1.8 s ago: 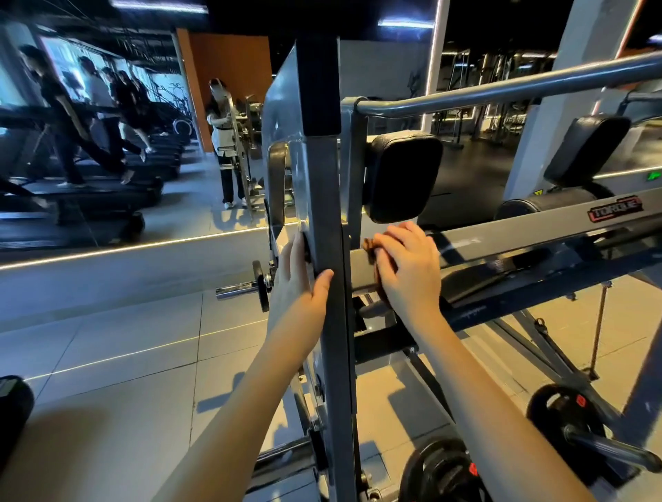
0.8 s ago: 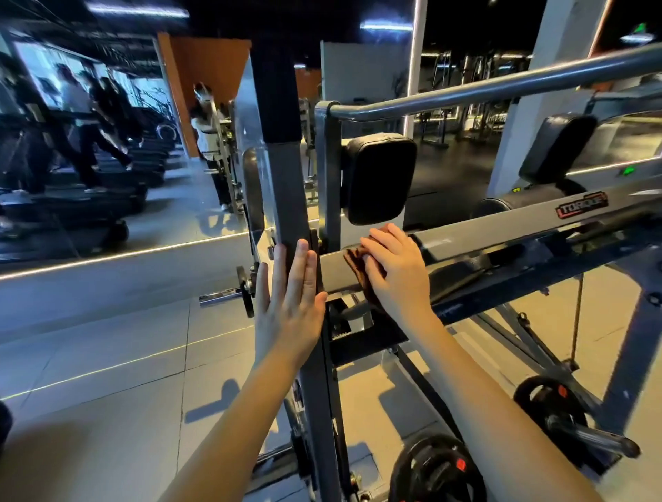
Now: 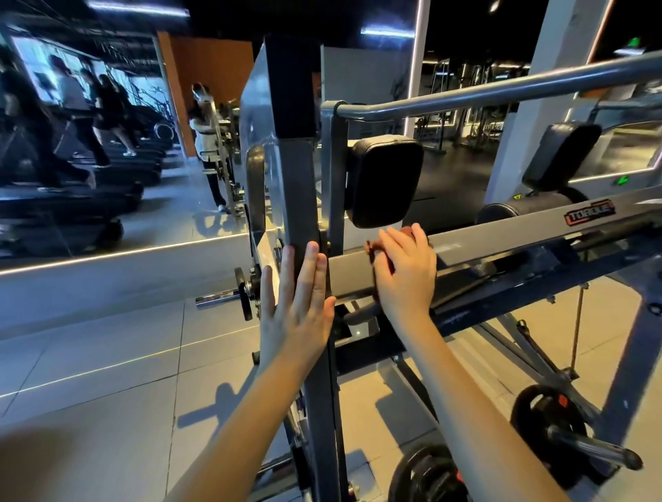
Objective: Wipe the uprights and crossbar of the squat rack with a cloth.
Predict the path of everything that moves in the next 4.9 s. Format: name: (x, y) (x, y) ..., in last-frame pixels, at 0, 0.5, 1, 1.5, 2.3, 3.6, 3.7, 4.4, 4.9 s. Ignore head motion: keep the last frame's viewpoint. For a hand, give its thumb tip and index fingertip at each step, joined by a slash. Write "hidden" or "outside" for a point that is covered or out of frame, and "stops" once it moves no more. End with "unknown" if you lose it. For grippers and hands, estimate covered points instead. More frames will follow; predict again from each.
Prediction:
reddish-brown cloth: (373, 254) (389, 275) (411, 252) (403, 257) (410, 261) (454, 233) (459, 230) (484, 225) (480, 225)
left hand: (329, 294)/(316, 248) (358, 294)/(358, 250) (366, 288)/(353, 257) (388, 286)/(364, 252) (389, 285)/(362, 253) (424, 271)/(400, 244) (436, 269)/(413, 245) (427, 269)/(415, 243) (425, 273)/(417, 241)
right hand: (381, 251)/(381, 235) (392, 260)/(384, 243) (419, 233)/(412, 224) (407, 251)/(399, 236) (414, 261)/(403, 245) (464, 230)/(453, 217) (468, 225)/(460, 211) (483, 227)/(492, 201) (479, 230)/(479, 215)

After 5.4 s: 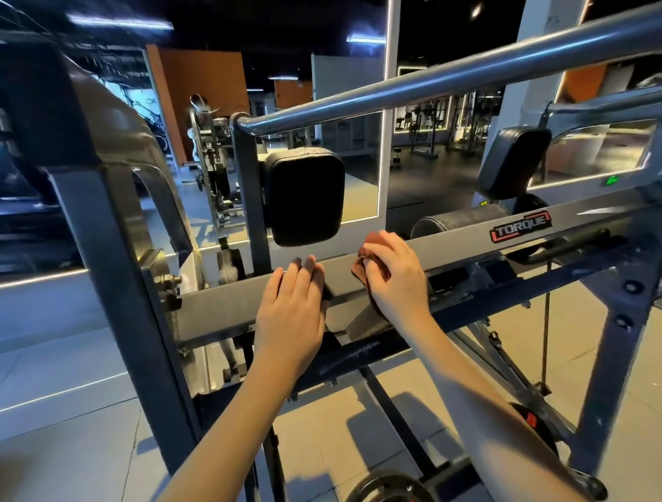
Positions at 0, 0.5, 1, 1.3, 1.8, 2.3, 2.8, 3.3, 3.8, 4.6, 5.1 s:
reddish-brown cloth: (370, 263) (407, 246) (399, 256) (426, 241) (429, 262) (454, 240) (477, 227) (455, 237) (460, 239) (495, 229) (525, 220)
left hand: (320, 305)/(310, 270) (323, 301)/(307, 272) (391, 282)/(377, 248) (377, 290)/(375, 263) (387, 285)/(379, 259) (413, 273)/(402, 242) (417, 270)/(405, 239) (412, 274)/(402, 244) (410, 275)/(400, 246) (488, 247)/(474, 215) (482, 254)/(467, 225)
right hand: (370, 261)/(367, 246) (405, 242)/(405, 230) (403, 254)/(399, 237) (427, 241)/(427, 227) (433, 253)/(422, 235) (465, 233)/(462, 215) (481, 227)/(481, 213) (453, 241)/(449, 228) (459, 250)/(451, 234) (497, 245)/(489, 229) (532, 224)/(528, 205)

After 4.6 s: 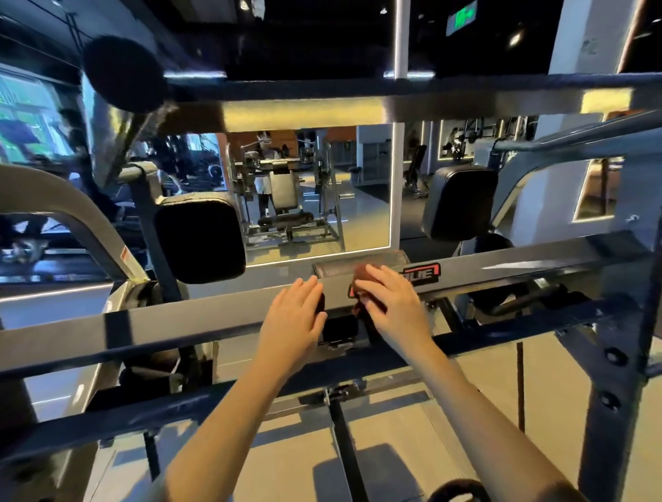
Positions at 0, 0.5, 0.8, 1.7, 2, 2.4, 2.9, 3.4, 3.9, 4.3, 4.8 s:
reddish-brown cloth: (364, 282) (412, 272) (402, 276) (462, 260) (454, 260) (453, 263) (484, 261) (478, 254) (468, 263) (484, 261) (527, 250)
left hand: (327, 303)/(319, 267) (330, 310)/(322, 276) (352, 302)/(347, 270) (410, 290)/(404, 256) (418, 296)/(407, 264) (425, 296)/(406, 265) (425, 299)/(404, 267) (425, 299)/(407, 265) (423, 299)/(401, 273) (470, 286)/(457, 249) (481, 294)/(459, 257)
right hand: (365, 299)/(359, 280) (417, 277)/(418, 255) (406, 288)/(403, 264) (465, 264)/(467, 245) (460, 269)/(457, 248) (458, 272)/(455, 251) (486, 262)/(493, 244) (472, 262)/(477, 246) (465, 279)/(463, 259) (485, 276)/(480, 256) (527, 259)/(524, 244)

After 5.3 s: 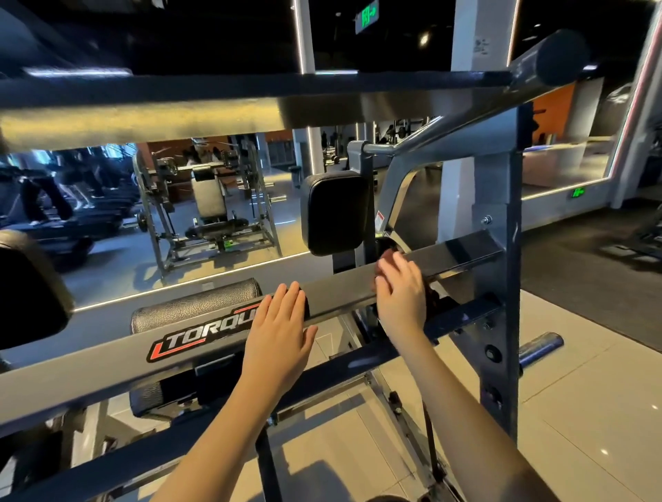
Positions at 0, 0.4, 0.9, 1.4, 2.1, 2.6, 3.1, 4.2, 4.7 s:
reddish-brown cloth: (386, 263) (388, 255) (377, 266) (396, 272) (378, 303) (394, 290) (384, 287) (427, 261) (417, 266)
left hand: (316, 325)/(302, 289) (341, 318)/(321, 294) (342, 317)/(325, 281) (340, 320)/(320, 290) (341, 319)/(322, 285) (340, 319)/(321, 288) (342, 318)/(323, 286) (377, 310)/(366, 275) (389, 300)/(369, 277)
right hand: (380, 278)/(379, 261) (376, 270)/(379, 254) (368, 281)/(368, 262) (409, 237)/(418, 215) (375, 264)/(372, 255) (402, 252)/(402, 245) (386, 269)/(398, 249) (423, 253)/(425, 243) (420, 260)/(420, 244)

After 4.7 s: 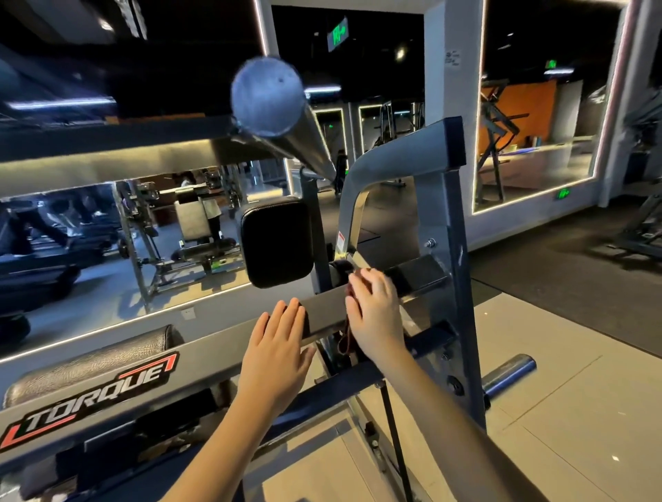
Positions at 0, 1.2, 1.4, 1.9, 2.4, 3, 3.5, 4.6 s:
reddish-brown cloth: (352, 300) (399, 294) (407, 285) (368, 299) (365, 318) (307, 337) (310, 328) (242, 363)
left hand: (314, 344)/(297, 316) (318, 339)/(318, 300) (319, 342)/(319, 301) (323, 339)/(320, 301) (263, 356)/(258, 317) (261, 361)/(256, 321) (260, 349)/(257, 306) (189, 400)/(179, 353)
right hand: (353, 294)/(355, 274) (400, 282)/(397, 267) (411, 273)/(412, 263) (370, 296)/(368, 276) (366, 295)/(363, 273) (305, 318)/(301, 292) (308, 309)/(305, 287) (231, 346)/(231, 320)

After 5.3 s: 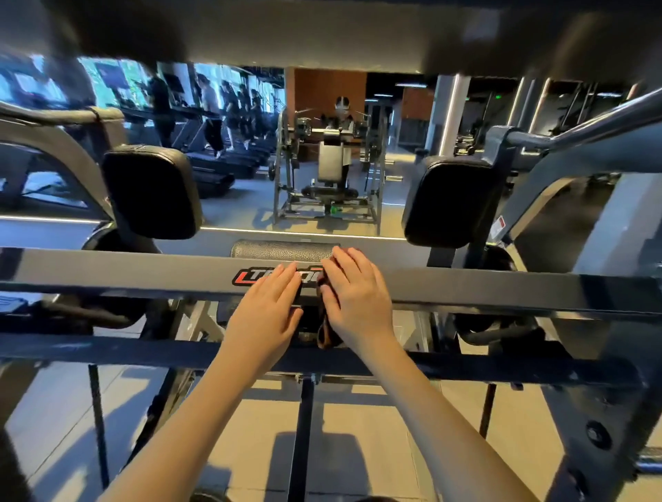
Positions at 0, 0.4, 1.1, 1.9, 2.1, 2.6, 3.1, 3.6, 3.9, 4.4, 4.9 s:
reddish-brown cloth: (327, 305) (307, 312) (239, 289) (189, 288) (188, 286) (145, 288) (92, 287) (61, 280) (62, 277) (15, 269) outside
left hand: (301, 308)/(299, 266) (279, 310)/(275, 268) (227, 312)/(225, 270) (168, 295)/(171, 262) (138, 296)/(132, 262) (97, 295)/(90, 263) (40, 300)/(27, 269) outside outside outside outside
right hand: (325, 284)/(326, 261) (309, 287)/(310, 262) (238, 283)/(248, 261) (186, 269)/(201, 251) (182, 267)/(200, 249) (141, 268)/(150, 247) (89, 265)/(99, 243) (55, 262)/(69, 244) (56, 264)/(69, 245) (6, 256)/(32, 242) outside

